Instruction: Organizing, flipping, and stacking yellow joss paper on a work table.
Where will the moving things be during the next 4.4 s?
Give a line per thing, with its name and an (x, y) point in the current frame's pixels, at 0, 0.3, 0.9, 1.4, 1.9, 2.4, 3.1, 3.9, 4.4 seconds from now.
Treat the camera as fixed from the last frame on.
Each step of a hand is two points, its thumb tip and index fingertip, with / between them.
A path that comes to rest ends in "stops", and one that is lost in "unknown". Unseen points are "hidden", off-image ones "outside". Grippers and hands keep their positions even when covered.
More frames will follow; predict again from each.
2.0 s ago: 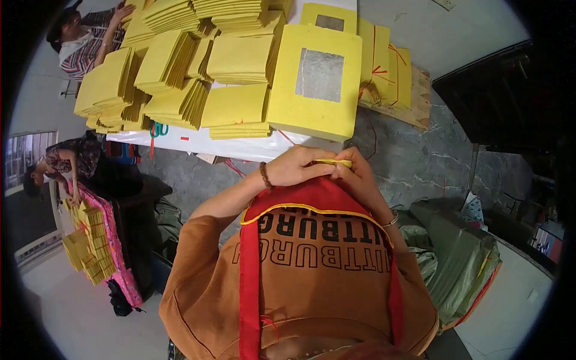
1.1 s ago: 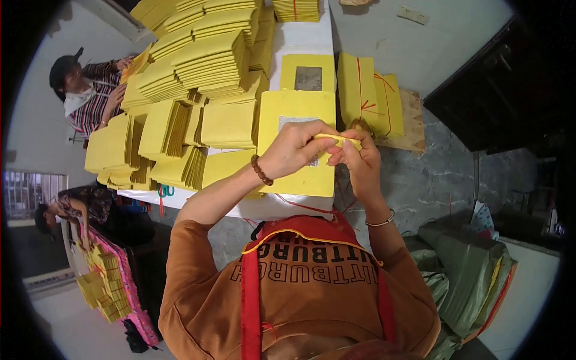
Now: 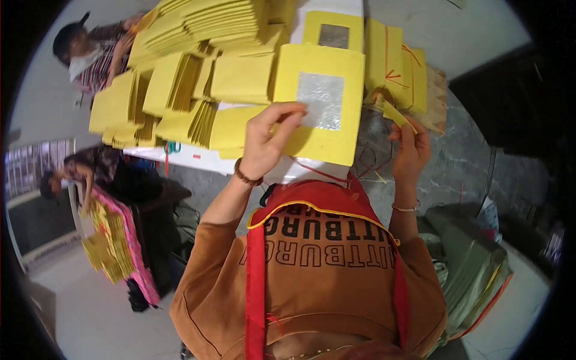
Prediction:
small yellow paper strip: (397, 117) (335, 161) (175, 152) (163, 124) hidden hidden hidden hidden hidden
left hand: (298, 120)/(302, 105) (324, 172)/(330, 151) (176, 158)/(179, 156) (172, 133)/(164, 128) (240, 128)/(245, 114) unknown
right hand: (401, 127)/(400, 118) (338, 166)/(333, 160) (331, 162)/(325, 153) (335, 162)/(330, 154) (393, 120)/(385, 101) (375, 115)/(368, 95) (386, 118)/(380, 98) (384, 133)/(369, 112) (374, 132)/(356, 126)

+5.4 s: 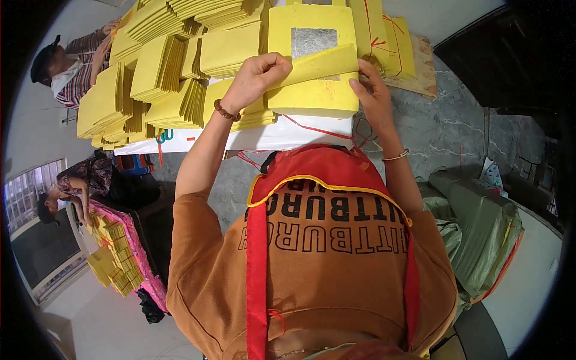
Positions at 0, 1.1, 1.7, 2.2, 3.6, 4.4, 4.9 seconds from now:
left hand: (287, 69)/(288, 73) (290, 78)/(291, 84) (292, 78)/(290, 83) (289, 78)/(290, 82) (297, 86)/(297, 69) (297, 71)/(297, 74) (302, 89)/(301, 84)
right hand: (353, 82)/(354, 62) (353, 82)/(354, 63) (359, 85)/(365, 74) (371, 75)/(355, 77) (367, 73)/(355, 69) (372, 71)/(360, 66) (371, 70)/(359, 65)

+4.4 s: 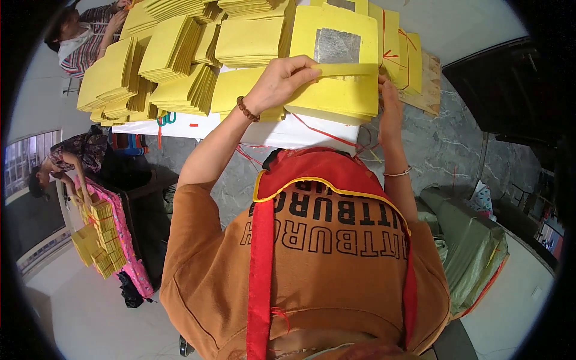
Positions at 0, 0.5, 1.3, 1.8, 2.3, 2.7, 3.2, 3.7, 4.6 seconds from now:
left hand: (317, 73)/(315, 76) (319, 91)/(319, 85) (327, 85)/(338, 80) (346, 75)/(347, 65) (357, 69)/(343, 57) (356, 72)/(343, 54) (344, 66)/(329, 35) (351, 68)/(334, 40) (363, 77)/(341, 44)
right hand: (388, 84)/(376, 77) (387, 83)/(375, 76) (382, 85)/(371, 80) (369, 88)/(370, 73) (348, 93)/(356, 72) (352, 92)/(358, 72) (371, 87)/(367, 72) (365, 91)/(368, 69) (355, 95)/(360, 77)

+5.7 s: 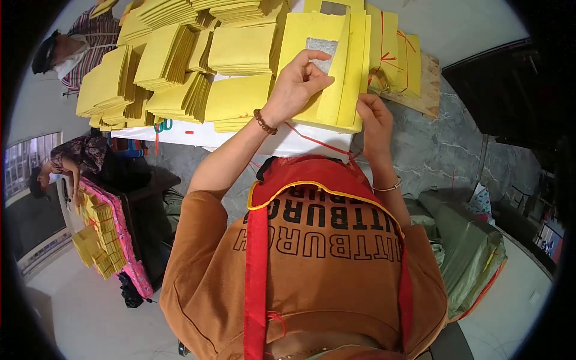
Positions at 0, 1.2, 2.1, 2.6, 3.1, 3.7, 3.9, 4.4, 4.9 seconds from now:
left hand: (329, 79)/(329, 63) (342, 87)/(335, 72) (342, 83)/(331, 46) (320, 79)/(311, 42) (326, 77)/(330, 64) (327, 71)/(318, 76) (329, 73)/(318, 78) (330, 71)/(318, 76) (329, 72)/(323, 76)
right hand: (360, 101)/(352, 100) (361, 100)/(357, 94) (356, 98)/(356, 92) (353, 100)/(353, 95) (348, 96)/(345, 97) (358, 96)/(360, 79) (354, 96)/(356, 77) (352, 95)/(360, 75) (346, 93)/(349, 83)

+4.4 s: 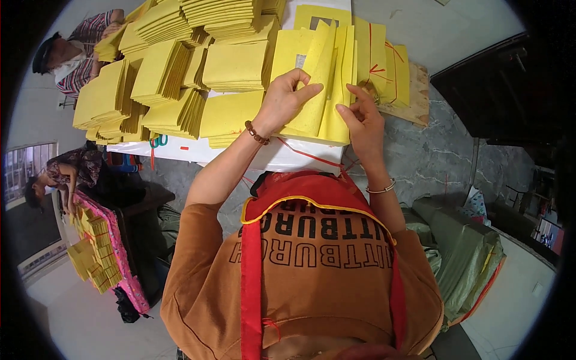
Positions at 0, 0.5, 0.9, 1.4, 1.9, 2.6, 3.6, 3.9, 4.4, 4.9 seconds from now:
yellow joss paper sheets with silver foil: (310, 76) (310, 75) (312, 76) (311, 75) (311, 75) (311, 75) (317, 79) (332, 69) (346, 64) (370, 54)
left hand: (319, 87)/(308, 92) (318, 87)/(313, 91) (322, 90)/(317, 92) (320, 90)/(317, 92) (322, 93)/(318, 93) (323, 91)/(323, 90) (258, 77)/(261, 69) (262, 89)/(263, 81) (262, 91)/(265, 84) (264, 93)/(270, 86)
right hand: (341, 109)/(348, 89) (335, 107)/(338, 97) (335, 107)/(337, 101) (336, 106)/(339, 93) (340, 108)/(339, 96) (346, 99)/(343, 91) (344, 100)/(345, 83) (363, 93)/(359, 78) (378, 91)/(369, 74) (394, 92)/(390, 83)

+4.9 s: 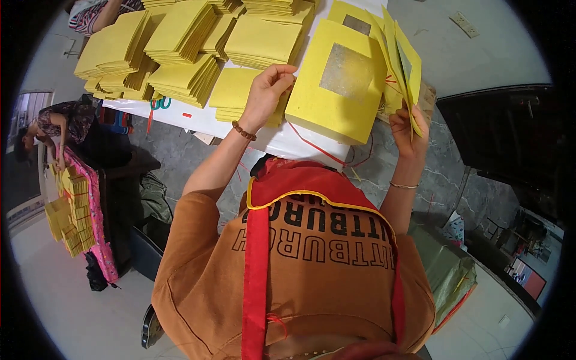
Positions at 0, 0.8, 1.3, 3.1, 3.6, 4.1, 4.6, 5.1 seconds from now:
yellow joss paper sheets with silver foil: (400, 65) (391, 83) (401, 86) (368, 94) (370, 95) (383, 100) stops
folded plain yellow paper: (232, 89) (232, 89) (232, 89) (249, 86) (233, 53) (312, 74) (311, 72) (304, 63)
left hand: (290, 76)/(296, 70) (325, 64)/(316, 44) (359, 97)/(356, 66) (245, 110)/(251, 94) (214, 74)/(217, 64) (276, 92)/(299, 79) (323, 115)/(303, 59) (299, 103)/(290, 60)
right hand: (414, 106)/(412, 96) (403, 118)/(402, 99) (410, 122)/(408, 101) (387, 126)/(385, 114) (389, 127)/(387, 114) (398, 132)/(397, 119) unknown

